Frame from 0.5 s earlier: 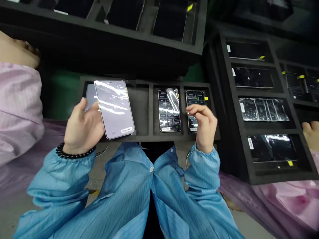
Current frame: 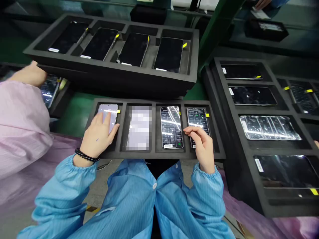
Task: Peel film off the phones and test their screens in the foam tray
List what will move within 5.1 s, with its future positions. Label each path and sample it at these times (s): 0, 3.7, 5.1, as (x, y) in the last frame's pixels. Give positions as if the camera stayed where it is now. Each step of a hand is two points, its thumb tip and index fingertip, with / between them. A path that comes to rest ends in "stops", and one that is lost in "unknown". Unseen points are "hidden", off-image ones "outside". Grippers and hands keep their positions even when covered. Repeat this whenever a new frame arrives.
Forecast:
smartphone with pale lit screen: (106, 123) (143, 161) (152, 168)
clear screen film with yellow tab: (106, 123) (142, 161) (101, 136)
left hand: (118, 125)/(113, 114) (133, 164)/(149, 163) (118, 148)/(149, 146)
right hand: (191, 131)/(186, 132) (154, 165)/(158, 175) (147, 139)/(143, 128)

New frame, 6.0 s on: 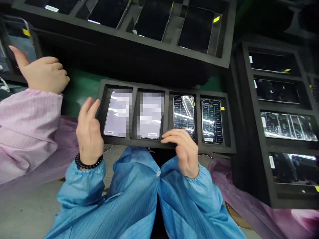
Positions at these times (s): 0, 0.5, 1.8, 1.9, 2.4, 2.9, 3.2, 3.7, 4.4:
left hand: (96, 117)/(99, 101) (105, 148)/(107, 130) (102, 147)/(108, 128) (97, 148)/(102, 128) (98, 148)/(102, 127) (98, 148)/(103, 127) (96, 150)/(99, 128) (93, 152)/(93, 127) (111, 109)/(115, 95)
right hand: (177, 145)/(161, 143) (147, 144)/(142, 133) (145, 143)/(142, 132) (146, 142)/(143, 130) (145, 143)/(143, 130) (145, 144)/(142, 130) (145, 144)/(142, 128) (145, 143)/(142, 126) (164, 116)/(160, 110)

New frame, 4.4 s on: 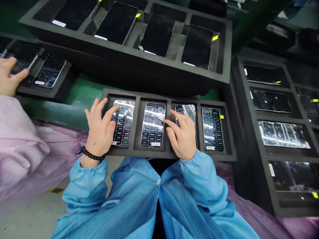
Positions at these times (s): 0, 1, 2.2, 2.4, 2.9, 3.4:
smartphone with pale lit screen: (153, 125) (153, 125) (153, 125) (153, 125) (146, 126) (144, 127)
smartphone with pale lit screen: (122, 123) (122, 123) (122, 123) (122, 123) (115, 122) (119, 122)
black four-slot foam phone tray: (168, 126) (168, 126) (168, 126) (168, 126) (160, 129) (150, 130)
left hand: (115, 121)/(118, 106) (121, 132)/(128, 120) (98, 128)/(102, 114) (95, 135)/(88, 122) (87, 139)/(81, 125) (148, 144)/(148, 122)
right hand: (168, 126)/(163, 120) (167, 126)/(160, 124) (176, 129)/(166, 129) (206, 139)/(194, 129) (230, 155)/(233, 144) (212, 145)/(206, 136)

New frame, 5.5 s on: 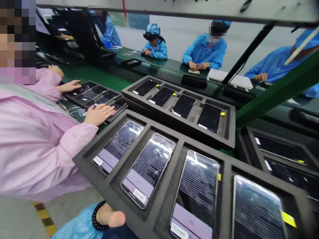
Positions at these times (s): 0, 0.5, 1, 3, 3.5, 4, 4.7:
smartphone with pale lit screen: (149, 169) (131, 83) (126, 77) hidden hidden hidden hidden
smartphone with pale lit screen: (119, 146) (98, 69) (110, 72) hidden hidden hidden hidden
black four-slot foam phone tray: (172, 183) (147, 97) (137, 84) hidden hidden hidden hidden
black four-slot foam phone tray: (287, 166) (287, 166) (287, 166) hidden (199, 210) (168, 174) (162, 169)
left hand: (127, 187)/(135, 170) (101, 100)/(120, 102) (121, 81)/(125, 83) (202, 218)/(201, 208) unknown

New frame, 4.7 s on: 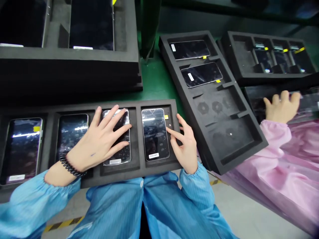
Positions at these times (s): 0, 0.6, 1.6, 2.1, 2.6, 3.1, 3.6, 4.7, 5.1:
left hand: (127, 140)/(131, 127) (128, 138)/(129, 127) (100, 157)/(107, 137) (102, 132)/(110, 115) (101, 147)/(115, 138) (105, 134)/(114, 118) (89, 131)/(101, 118) (114, 123)/(122, 111) (90, 141)/(101, 119)
right hand: (173, 135)/(164, 128) (172, 132)/(162, 126) (163, 137)/(157, 126) (160, 123)/(154, 114) (157, 128)/(157, 136) (156, 124)/(153, 115) (154, 120)/(150, 116) (163, 128)/(158, 119) (156, 134)/(151, 123)

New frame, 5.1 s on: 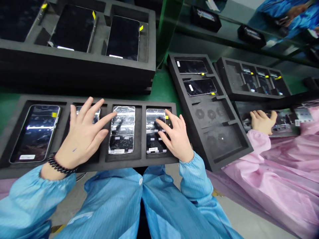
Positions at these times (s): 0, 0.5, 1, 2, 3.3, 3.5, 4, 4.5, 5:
left hand: (106, 128)/(118, 111) (116, 132)/(123, 118) (109, 141)/(117, 121) (118, 144)/(126, 126) (89, 177)/(107, 150) (86, 181)/(105, 154) (97, 178)/(109, 151) (90, 178)/(104, 143) (102, 142)/(115, 122)
right hand: (160, 130)/(156, 121) (157, 138)/(152, 131) (165, 138)/(161, 131) (155, 146)/(150, 140) (160, 160)/(155, 153) (154, 160)/(148, 153) (125, 165)/(123, 151) (145, 151)/(137, 139) (162, 141)/(155, 142)

